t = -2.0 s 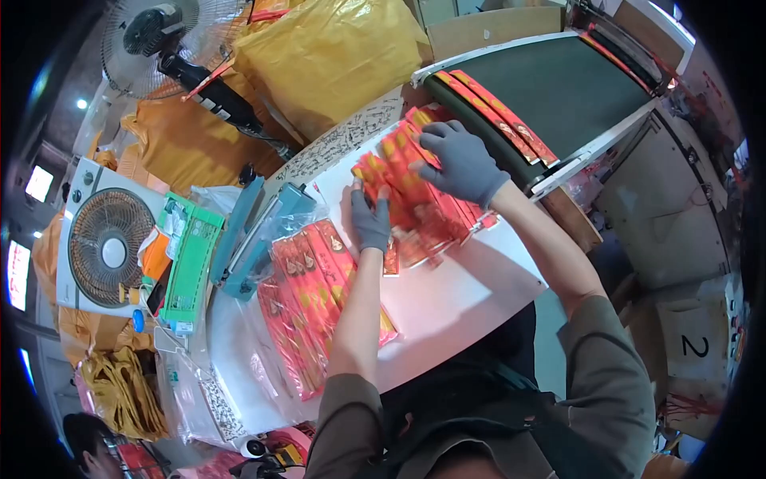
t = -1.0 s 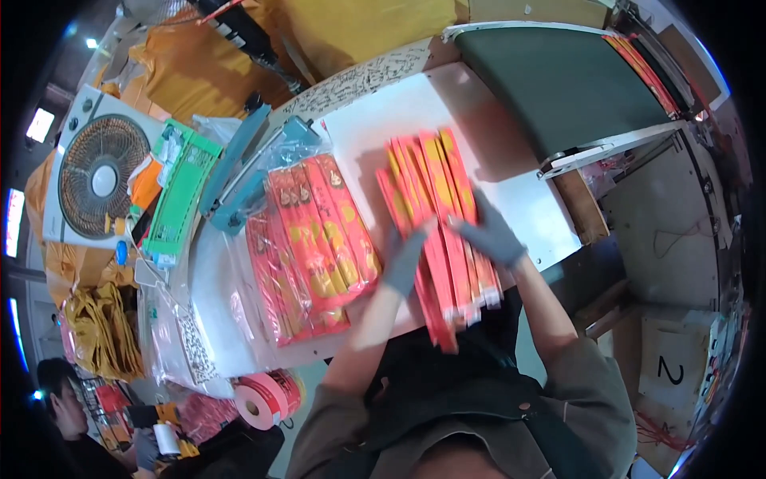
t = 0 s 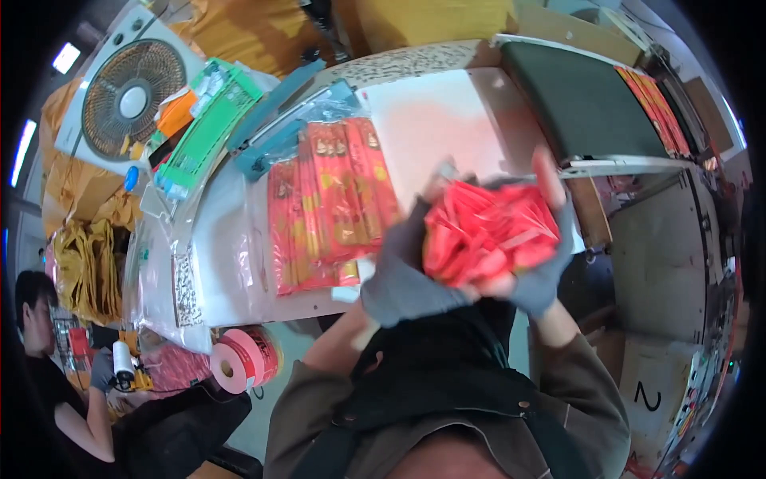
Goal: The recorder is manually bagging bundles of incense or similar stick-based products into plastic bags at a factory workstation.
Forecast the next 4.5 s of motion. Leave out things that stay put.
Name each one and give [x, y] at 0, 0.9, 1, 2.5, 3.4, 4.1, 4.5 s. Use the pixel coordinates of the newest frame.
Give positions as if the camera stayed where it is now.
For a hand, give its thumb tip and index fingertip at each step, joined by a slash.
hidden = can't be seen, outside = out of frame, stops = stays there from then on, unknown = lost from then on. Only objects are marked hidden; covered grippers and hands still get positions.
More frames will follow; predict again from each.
bundle of red incense packets: [488, 231] [391, 304] [391, 305] [398, 309] [407, 308] stops
clear plastic bag: hidden [237, 250] [237, 250] [238, 244] [233, 250] [232, 251] [246, 273]
left hand: [483, 297]/[446, 172] [226, 288]/[220, 273] [227, 287]/[221, 274] [231, 259]/[232, 261] [201, 280]/[199, 282] [199, 281]/[198, 277] [245, 259]/[246, 257]
right hand: [478, 305]/[536, 153] [369, 245]/[367, 245] [369, 245]/[368, 245] [376, 243]/[375, 241] [388, 241]/[385, 239] stops

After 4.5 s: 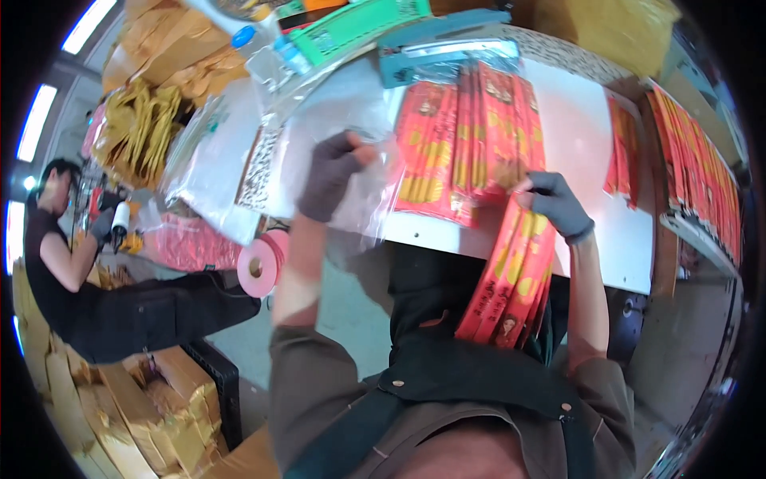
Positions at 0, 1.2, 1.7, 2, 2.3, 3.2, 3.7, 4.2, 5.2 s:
bundle of red incense packets: [512, 273] [510, 276] [512, 277] [518, 282] [522, 279] [658, 195] [623, 201] [600, 181] [485, 134]
clear plastic bag: [347, 174] [411, 156] [420, 162] [440, 164] [482, 159] [660, 183] [628, 189] [606, 179] [484, 126]
left hand: [368, 154]/[368, 153] [493, 194]/[488, 190] [456, 163]/[460, 167] [539, 210]/[536, 204] [533, 249]/[527, 238] [674, 116]/[654, 97] [373, 127]/[360, 114] [318, 99]/[311, 91] [467, 92]/[463, 88]
right hand: [518, 202]/[512, 199] [516, 199]/[506, 182] [525, 201]/[524, 201] [540, 211]/[534, 204] [584, 224]/[558, 181] [723, 217]/[724, 209] [661, 201]/[659, 173] [650, 175]/[649, 155] [472, 12]/[484, 8]

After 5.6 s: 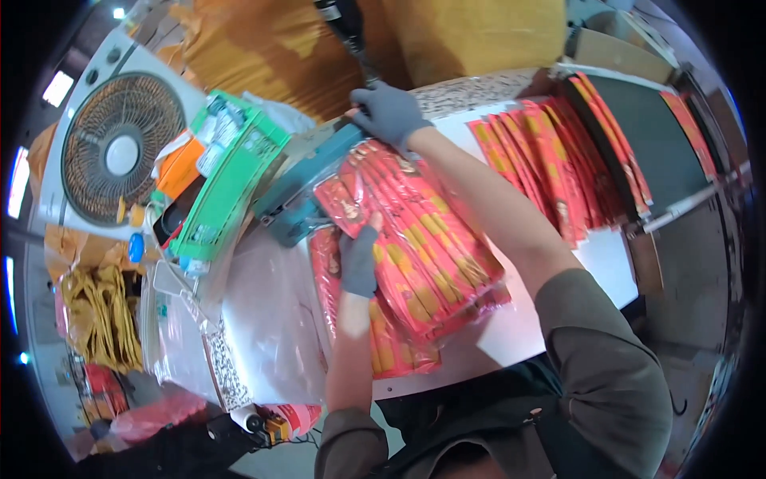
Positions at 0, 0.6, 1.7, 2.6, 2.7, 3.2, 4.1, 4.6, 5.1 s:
bundle of red incense packets: [413, 239] [424, 254] [402, 250] stops
clear plastic bag: [410, 234] [421, 247] [399, 243] stops
bundle of red incense packets: [545, 165] [527, 176] [620, 303] [497, 404] [493, 401] [503, 385] [489, 396] [492, 401] [498, 403]
clear plastic bag: hidden hidden hidden [270, 382] [270, 382] [270, 382] [281, 325] [279, 325] [273, 325]
left hand: [373, 216]/[364, 203] [475, 182]/[437, 141] [599, 366]/[573, 267] [399, 393]/[389, 367] [349, 399]/[344, 378] outside [263, 364]/[256, 361] [264, 369]/[253, 354] [269, 374]/[264, 370]
right hand: [346, 112]/[357, 106] [524, 133]/[547, 108] [604, 362]/[630, 249] [482, 339]/[477, 334] [479, 335]/[474, 331] [486, 333]/[482, 328] [488, 327]/[483, 323] [488, 334]/[485, 326] [493, 333]/[489, 328]

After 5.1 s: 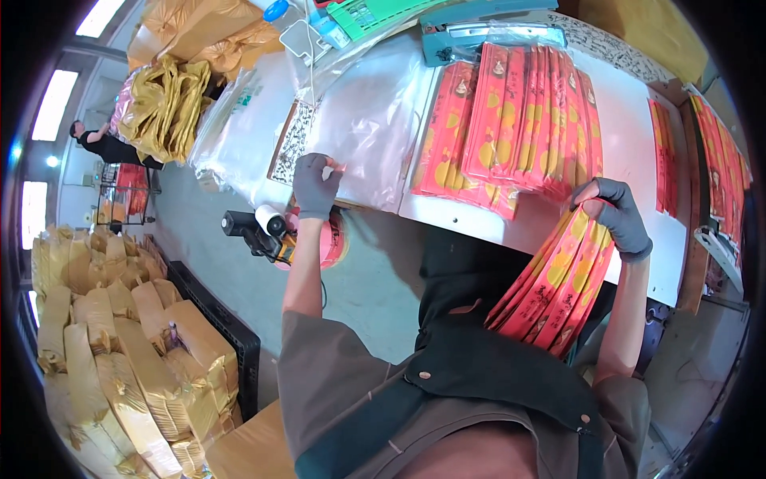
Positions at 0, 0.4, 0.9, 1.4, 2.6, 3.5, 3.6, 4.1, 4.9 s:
bundle of red incense packets: [557, 284] [554, 280] [553, 279] [548, 280] [536, 280] [539, 261] [550, 253] [643, 219] [534, 144]
clear plastic bag: [365, 126] [374, 120] [373, 121] [426, 125] [485, 152] [567, 241] [593, 224] [710, 249] [555, 101]
left hand: [330, 171]/[329, 163] [384, 157]/[382, 153] [390, 166]/[383, 162] [481, 155]/[469, 159] [522, 187]/[532, 181] [523, 311]/[513, 307] [544, 289]/[534, 289] unknown
right hand: [583, 206]/[576, 207] [581, 208]/[574, 209] [581, 209]/[572, 207] [571, 205]/[562, 199] [571, 204]/[564, 200] [560, 322]/[574, 283] [596, 314]/[616, 273] unknown

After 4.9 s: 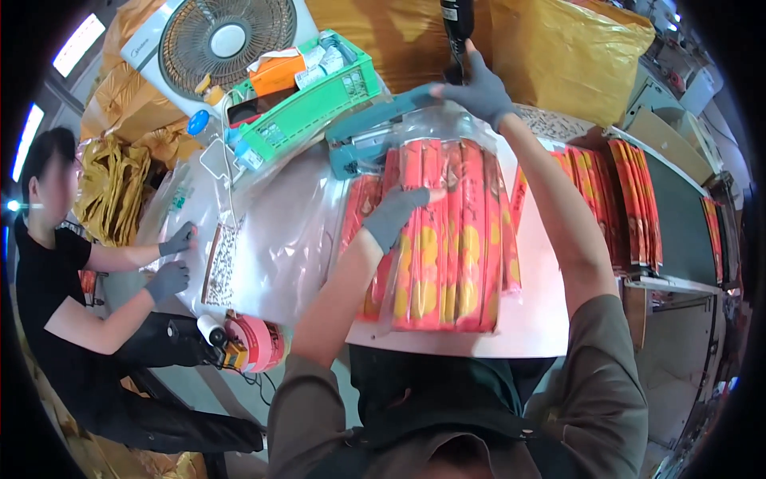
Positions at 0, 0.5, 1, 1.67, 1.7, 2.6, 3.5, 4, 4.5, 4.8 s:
bundle of red incense packets: [446, 234] [438, 229] [415, 228] [394, 196] [394, 196] [394, 196] [394, 196] [394, 196] hidden hidden
clear plastic bag: [445, 222] [428, 191] [428, 215] [510, 209] [510, 209] [510, 209] [510, 209] [510, 209] hidden hidden
bundle of red incense packets: [586, 198] [586, 198] [586, 198] [568, 210] [558, 207] [642, 307] [502, 388] [482, 389] stops
left hand: [440, 191]/[442, 183] [395, 176]/[400, 171] [391, 176]/[373, 171] [542, 190]/[538, 173] [548, 186]/[547, 181] [576, 332]/[589, 301] [493, 340]/[491, 298] [402, 276]/[409, 269] [482, 222]/[490, 211] [434, 231]/[437, 221]
right hand: [438, 82]/[469, 40] [431, 94]/[442, 97] [440, 116]/[451, 94] [567, 194]/[578, 190] [565, 200]/[571, 191] [585, 339]/[653, 269] [518, 321]/[499, 307] [484, 309]/[478, 307] [491, 307]/[484, 305] [494, 306]/[487, 305]

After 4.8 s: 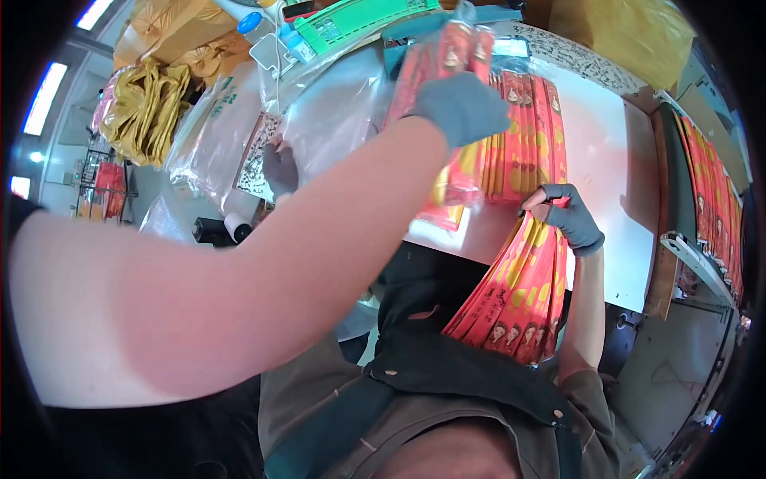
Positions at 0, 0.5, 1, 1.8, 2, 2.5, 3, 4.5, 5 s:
bundle of red incense packets: [515, 291] [514, 291] [519, 293] [517, 294] [518, 294] [522, 293] [526, 295] [535, 277] [658, 279]
clear plastic bag: [333, 126] [327, 142] [345, 141] [347, 152] [352, 152] [397, 134] [443, 150] [539, 228] [640, 242]
left hand: [482, 128]/[485, 123] [310, 166]/[309, 158] [326, 169]/[320, 161] [321, 187]/[317, 181] [329, 187]/[325, 184] [442, 160]/[437, 163] [504, 204]/[499, 197] [502, 311]/[479, 307] [640, 196]/[658, 176]
right hand: [533, 213]/[526, 212] [536, 214]/[529, 212] [538, 215]/[529, 212] [538, 215]/[532, 214] [538, 216]/[532, 214] [538, 213]/[527, 204] [520, 208]/[515, 199] [553, 322]/[564, 287] [709, 265]/[714, 254]

